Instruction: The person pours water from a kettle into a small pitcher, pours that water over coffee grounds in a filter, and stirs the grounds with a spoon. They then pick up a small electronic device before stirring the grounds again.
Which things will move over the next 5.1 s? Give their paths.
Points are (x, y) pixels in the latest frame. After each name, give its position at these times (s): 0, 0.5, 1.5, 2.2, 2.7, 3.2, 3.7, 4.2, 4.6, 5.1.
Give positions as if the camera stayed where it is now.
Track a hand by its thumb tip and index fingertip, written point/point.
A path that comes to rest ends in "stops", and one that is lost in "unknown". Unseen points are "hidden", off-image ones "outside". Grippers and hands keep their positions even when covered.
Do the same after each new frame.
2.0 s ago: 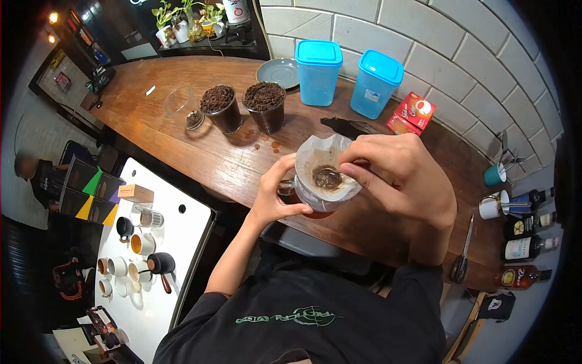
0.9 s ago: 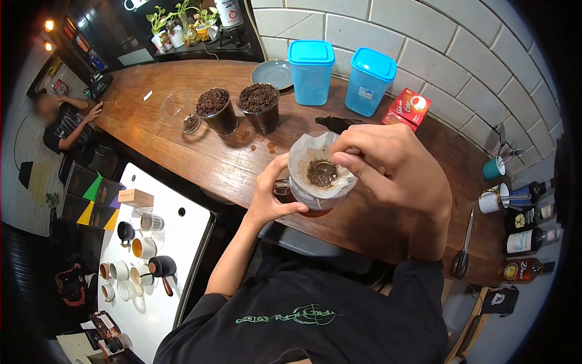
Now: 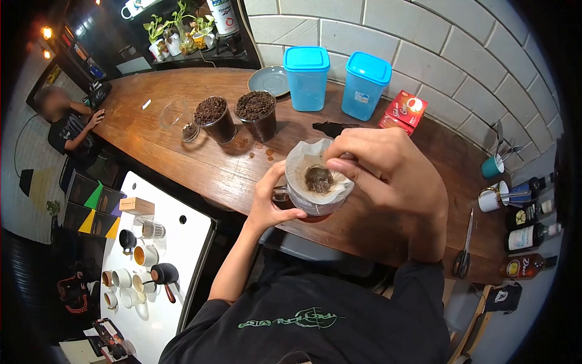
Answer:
metal spoon: (325, 170) (328, 162) (323, 181) (325, 183) (326, 183) (324, 183) (325, 171) (330, 172) (325, 174) (329, 170)
right hand: (335, 171)/(336, 162) (345, 160)/(344, 153) (337, 186)/(341, 176) (345, 192)/(343, 184) (348, 193)/(341, 187) (351, 183)/(345, 173) (347, 172)/(348, 165) (351, 172)/(350, 167) (349, 170)/(349, 165) (351, 166)/(355, 161)

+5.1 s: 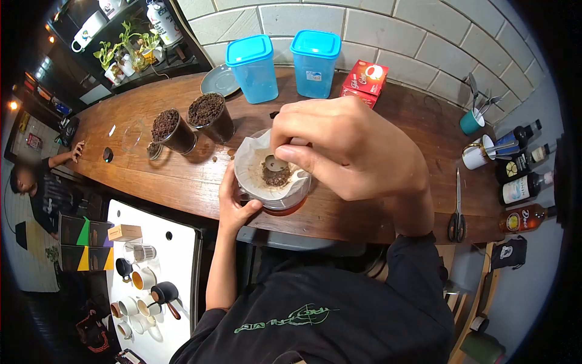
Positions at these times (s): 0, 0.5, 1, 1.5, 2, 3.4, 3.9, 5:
metal spoon: (276, 162) (277, 178) (278, 169) (282, 156) (282, 167) (302, 163) stops
left hand: (264, 203)/(243, 156) (266, 206)/(253, 159) stops
right hand: (287, 156)/(293, 148) (280, 176)/(285, 165) (282, 175)/(286, 168) (286, 166)/(290, 159) (286, 170)/(292, 166) (401, 177)/(404, 153) (326, 246)/(330, 253) (192, 232)/(194, 248)

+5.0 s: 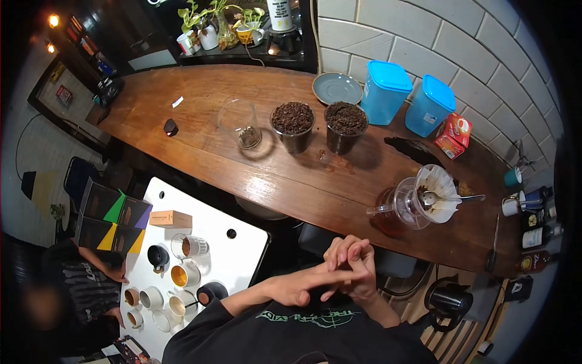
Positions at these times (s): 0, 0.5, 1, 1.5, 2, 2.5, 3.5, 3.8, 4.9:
small black electronic device: (170, 127) (170, 127) (167, 126) (243, 209) (412, 305) (431, 333) hidden hidden hidden
left hand: (302, 304)/(359, 268) (175, 131)/(166, 135) (176, 126)/(162, 126) (250, 227)/(246, 195) (393, 312)/(400, 291) (406, 324)/(406, 321) outside outside (339, 324)/(336, 328)
right hand: (357, 245)/(341, 261) (324, 273)/(323, 256) (335, 268)/(334, 253) (333, 286)/(329, 273) (401, 301)/(405, 290) (411, 335)/(429, 322) unknown

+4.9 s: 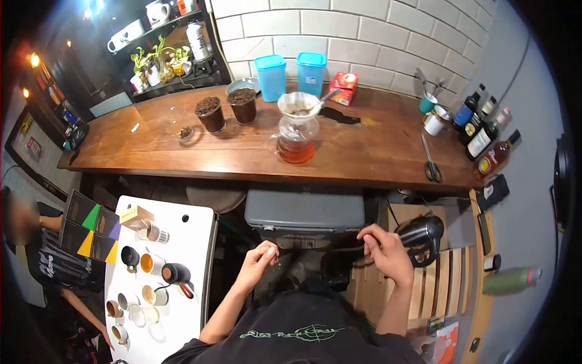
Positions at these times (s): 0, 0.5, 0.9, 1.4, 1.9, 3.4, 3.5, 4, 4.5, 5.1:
metal spoon: (316, 106) (316, 106) (315, 108) (308, 103) (307, 103) (294, 100) (298, 104) (299, 95) stops
left hand: (276, 249)/(277, 258) (255, 179)/(254, 181) (277, 140)/(266, 133) (282, 139)/(272, 129) (301, 147)/(281, 118) (299, 151)/(278, 124) stops
right hand: (368, 237)/(365, 238) (358, 112)/(356, 121) (328, 96)/(333, 100) (316, 94)/(318, 93) (314, 97)/(315, 94) (316, 91)/(301, 87) (316, 95)/(303, 91) (305, 85)/(304, 84) stops

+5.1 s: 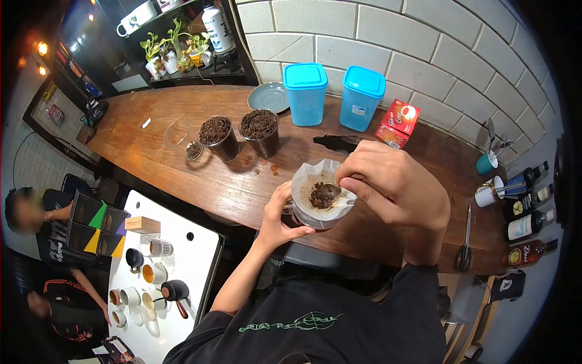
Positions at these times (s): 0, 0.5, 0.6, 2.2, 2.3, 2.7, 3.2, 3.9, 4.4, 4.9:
metal spoon: (334, 189) (334, 191) (335, 192) (330, 200) (328, 201) (327, 197) (327, 191) (327, 189) (328, 185) (327, 195)
right hand: (347, 188)/(347, 181) (347, 192)/(346, 185) (348, 193)/(347, 186) (352, 212)/(345, 202) (346, 214)/(342, 206) (347, 206)/(344, 200) (347, 207)/(344, 200) (347, 203)/(343, 196) (347, 200)/(345, 193) (346, 205)/(345, 200)

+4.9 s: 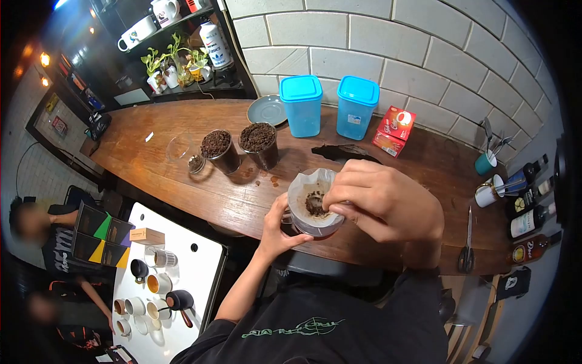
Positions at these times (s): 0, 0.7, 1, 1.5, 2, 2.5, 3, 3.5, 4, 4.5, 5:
metal spoon: (319, 202) (317, 198) (317, 195) (319, 194) (318, 194) (318, 190) (320, 201) (317, 206) (317, 198) (315, 194) (318, 204)
right hand: (337, 211)/(337, 206) (335, 209)/(334, 205) (337, 206)/(335, 201) (340, 208)/(337, 202) (337, 207)/(334, 203) (338, 203)/(335, 196) (337, 203)/(337, 198) (333, 213)/(332, 207) (334, 205)/(334, 201) (333, 200)/(332, 195) (328, 208)/(325, 201)

